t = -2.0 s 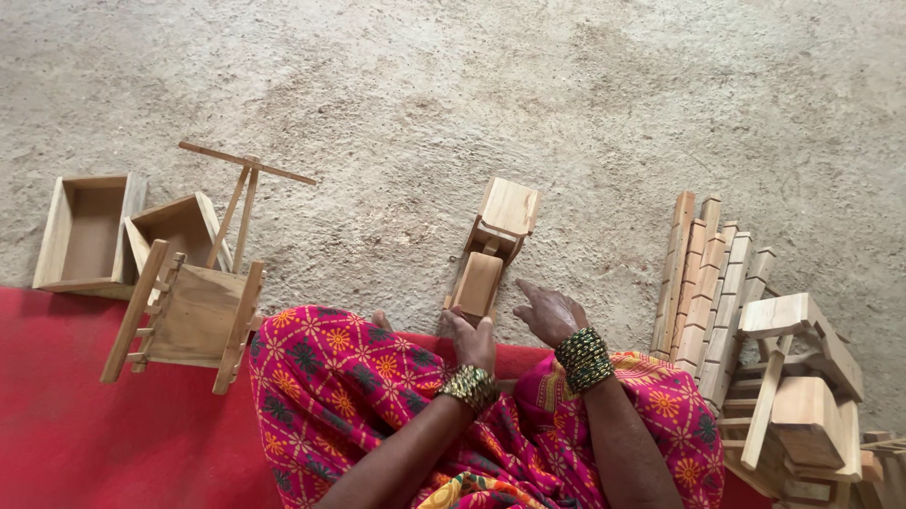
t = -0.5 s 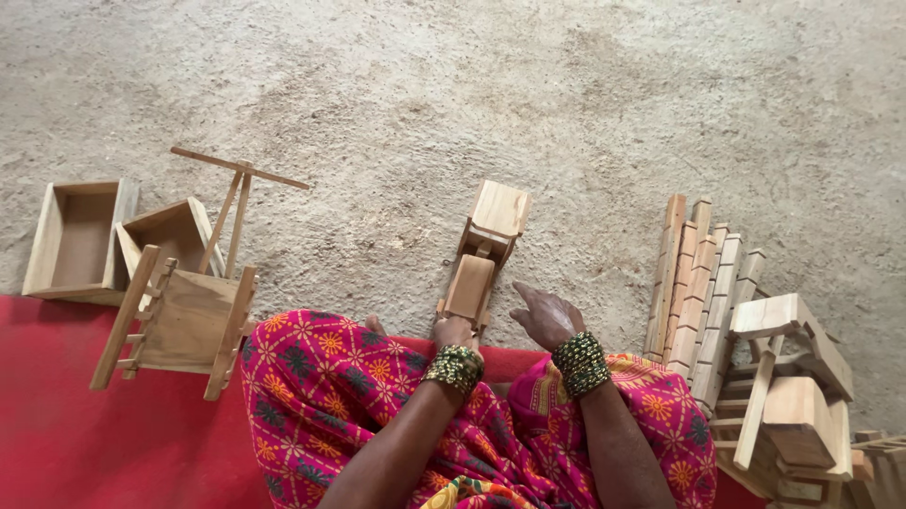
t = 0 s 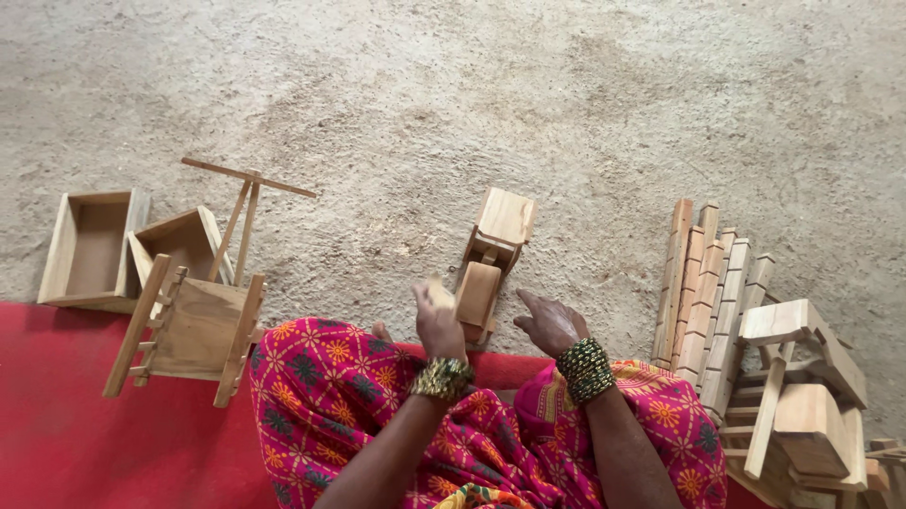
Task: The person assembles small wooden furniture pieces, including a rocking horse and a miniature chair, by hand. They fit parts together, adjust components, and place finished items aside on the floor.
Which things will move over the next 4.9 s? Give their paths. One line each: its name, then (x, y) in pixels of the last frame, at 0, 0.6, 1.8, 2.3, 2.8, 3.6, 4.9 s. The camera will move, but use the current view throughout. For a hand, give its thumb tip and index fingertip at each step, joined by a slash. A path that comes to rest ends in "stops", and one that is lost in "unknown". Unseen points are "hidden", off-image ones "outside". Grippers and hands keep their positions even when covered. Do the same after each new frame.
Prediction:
small reddish sandpaper piece: (440, 296) (503, 219) (528, 221) (517, 221) (506, 222) (475, 291) (470, 327)
left hand: (441, 305)/(426, 274) (514, 258)/(504, 220) (530, 254)/(528, 243) (548, 236)/(535, 192) (515, 243)/(506, 203) (484, 321)/(483, 296) (466, 328)/(468, 319)
right hand: (515, 321)/(522, 291) (509, 327)/(511, 295) (490, 338)/(498, 294) (489, 339)/(495, 305) (488, 340)/(492, 305) (489, 341)/(494, 310) (473, 320)/(471, 294)

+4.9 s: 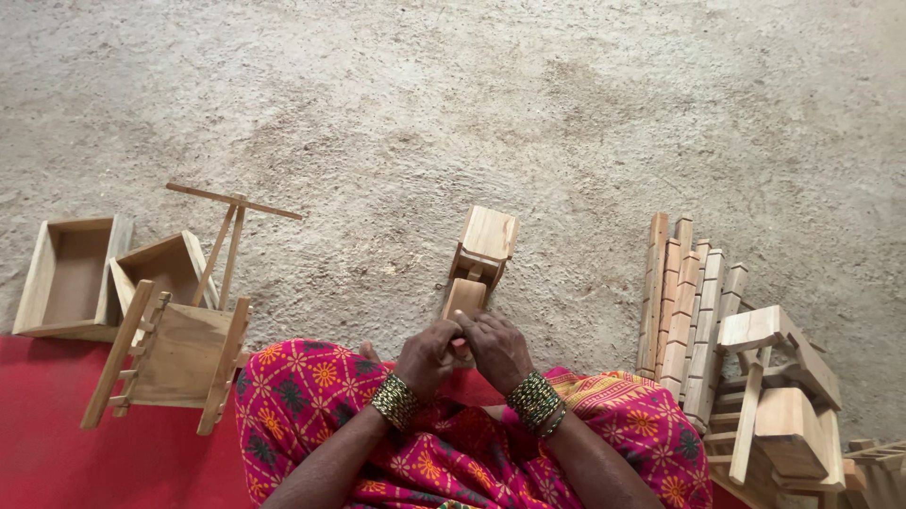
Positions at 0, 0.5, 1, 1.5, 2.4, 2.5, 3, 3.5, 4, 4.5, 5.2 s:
small reddish sandpaper piece: (459, 344) (466, 328) (460, 329) hidden hidden hidden (469, 325) (533, 265) (486, 248) (489, 221) (493, 221)
left hand: (455, 345)/(456, 336) (429, 327)/(435, 326) (444, 318)/(441, 325) (446, 319)/(443, 325) (448, 320)/(444, 324) (449, 321)/(444, 326) (464, 331)/(446, 324) (492, 350)/(461, 303) (491, 357)/(465, 305) (490, 358)/(464, 306) (495, 350)/(467, 305)
right hand: (462, 336)/(459, 311) (478, 320)/(478, 312) (475, 325)/(470, 313) (457, 350)/(454, 337) (459, 350)/(456, 337) (459, 350)/(455, 336) (487, 312)/(486, 310) (548, 271)/(546, 254) (475, 269)/(497, 242) (460, 247)/(500, 210) (489, 219)/(500, 217)

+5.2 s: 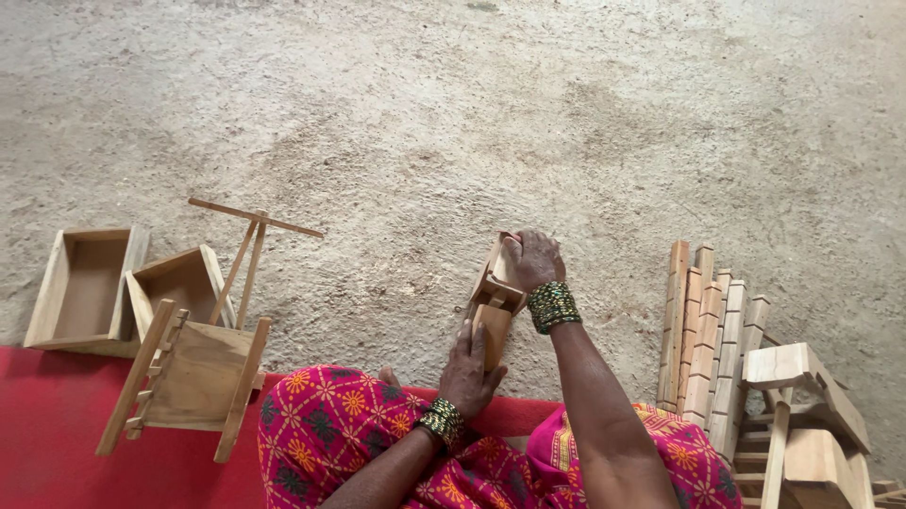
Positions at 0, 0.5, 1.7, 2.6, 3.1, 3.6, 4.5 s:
wooden toy tractor body: (498, 300) (495, 302) (481, 309) stops
small reddish sandpaper piece: (507, 239) (506, 247) (578, 288) (522, 305) (513, 313) (505, 321) (486, 282)
left hand: (505, 370)/(477, 323) (500, 373)/(460, 317) (492, 350)/(481, 327) (495, 361)/(477, 333) (490, 359)/(467, 333) (491, 358)/(465, 326) (495, 363)/(460, 321)
right hand: (503, 237)/(513, 234) (501, 247)/(517, 250) (577, 296)/(587, 278) (525, 312)/(524, 294) (515, 304)/(508, 294) (508, 312)/(502, 301) (497, 298)/(490, 285)

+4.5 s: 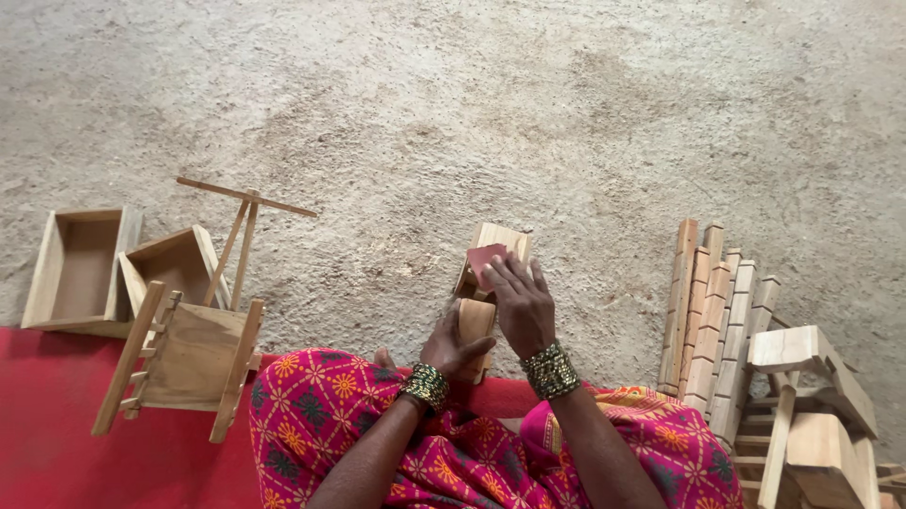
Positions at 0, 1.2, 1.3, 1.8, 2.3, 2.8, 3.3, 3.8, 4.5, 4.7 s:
small reddish sandpaper piece: (487, 263) (510, 247) (510, 247) (506, 250) (505, 230) hidden hidden hidden hidden hidden
left hand: (497, 343)/(462, 302) (516, 276)/(503, 250) (516, 272)/(507, 248) (531, 299)/(507, 233) (529, 235)/(490, 205) (468, 224)/(479, 252) (453, 258)/(456, 254) (477, 246)/(460, 238) (462, 226)/(488, 245) (462, 229)/(491, 248)
right hand: (499, 279)/(491, 266) (488, 354)/(495, 312) (467, 373)/(471, 319) (443, 369)/(445, 321) (445, 375)/(440, 328) (448, 380)/(439, 327) (448, 380)/(444, 334) (447, 381)/(439, 331) stops

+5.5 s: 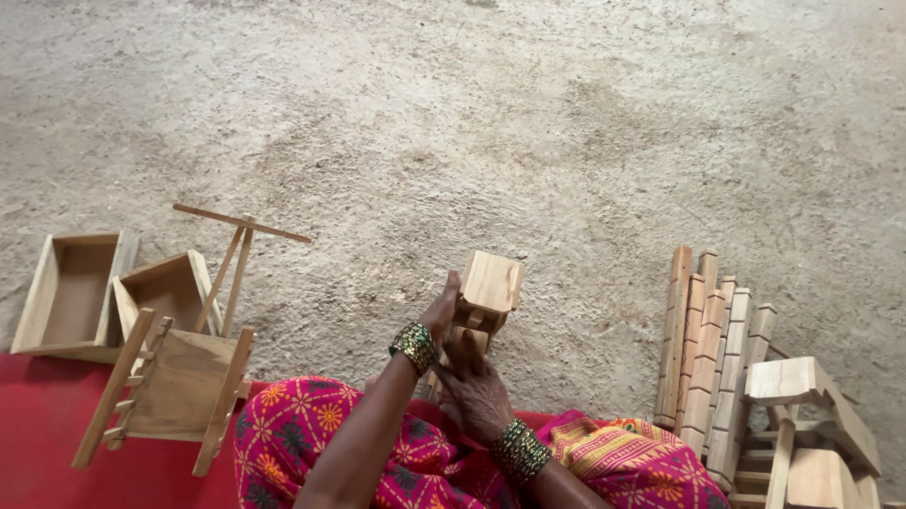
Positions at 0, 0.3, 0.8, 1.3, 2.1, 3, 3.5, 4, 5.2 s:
left hand: (455, 265)/(488, 281) (458, 242)/(487, 265) (459, 241)/(479, 259) (468, 252)/(481, 268) (523, 310)/(510, 270) (526, 321)/(500, 260) (509, 322)/(504, 262) (496, 306)/(505, 259) (476, 317)/(490, 290)
right hand: (444, 407)/(432, 355) (442, 406)/(430, 354) (443, 408)/(432, 354) (443, 409)/(432, 356) (436, 392)/(435, 355) (435, 391)/(440, 345) (441, 387)/(443, 353) (444, 391)/(447, 351) (464, 297)/(477, 262)

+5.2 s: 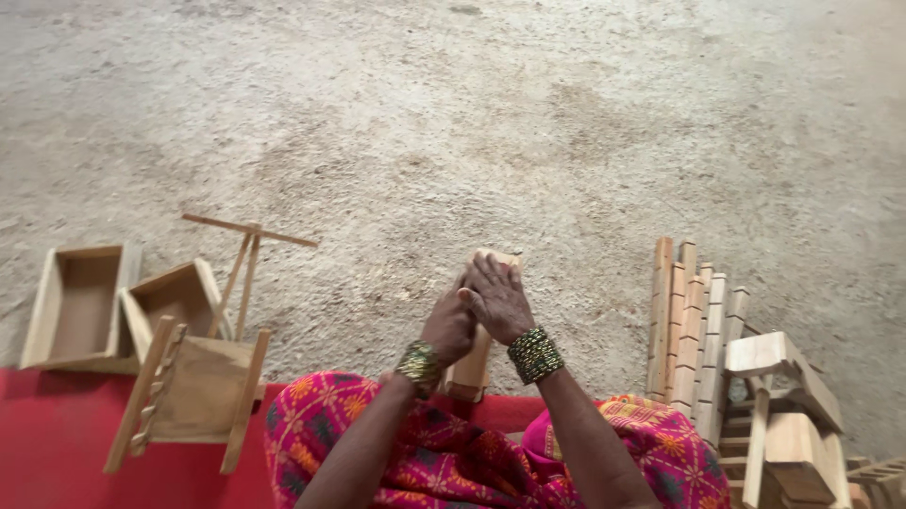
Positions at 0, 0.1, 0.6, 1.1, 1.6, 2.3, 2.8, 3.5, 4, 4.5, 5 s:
wooden toy tractor body: (478, 325) (477, 327) (474, 321) (473, 323) (473, 304) (466, 309) (481, 306) (469, 306) (478, 302) (468, 317) (469, 315)
small reddish sandpaper piece: (491, 266) (495, 269) hidden hidden hidden hidden (541, 279) hidden hidden hidden hidden
left hand: (473, 312)/(485, 286) (466, 319)/(477, 307) (467, 374)/(453, 362) (463, 365)/(443, 366) (463, 358)/(428, 341) (453, 299)/(447, 282) (463, 283)/(456, 250) (456, 263)/(464, 259) (467, 270)/(459, 261) (448, 291)/(448, 267) (440, 291)/(444, 269)
right hand: (461, 294)/(470, 260) (462, 296)/(471, 263) (447, 297)/(468, 251) (464, 296)/(467, 267) (481, 271)/(479, 248) (509, 288)/(513, 276) (545, 275)/(549, 259) (457, 302)/(471, 261) (514, 279)/(481, 279) (490, 276)/(458, 287) (497, 285)/(465, 288)

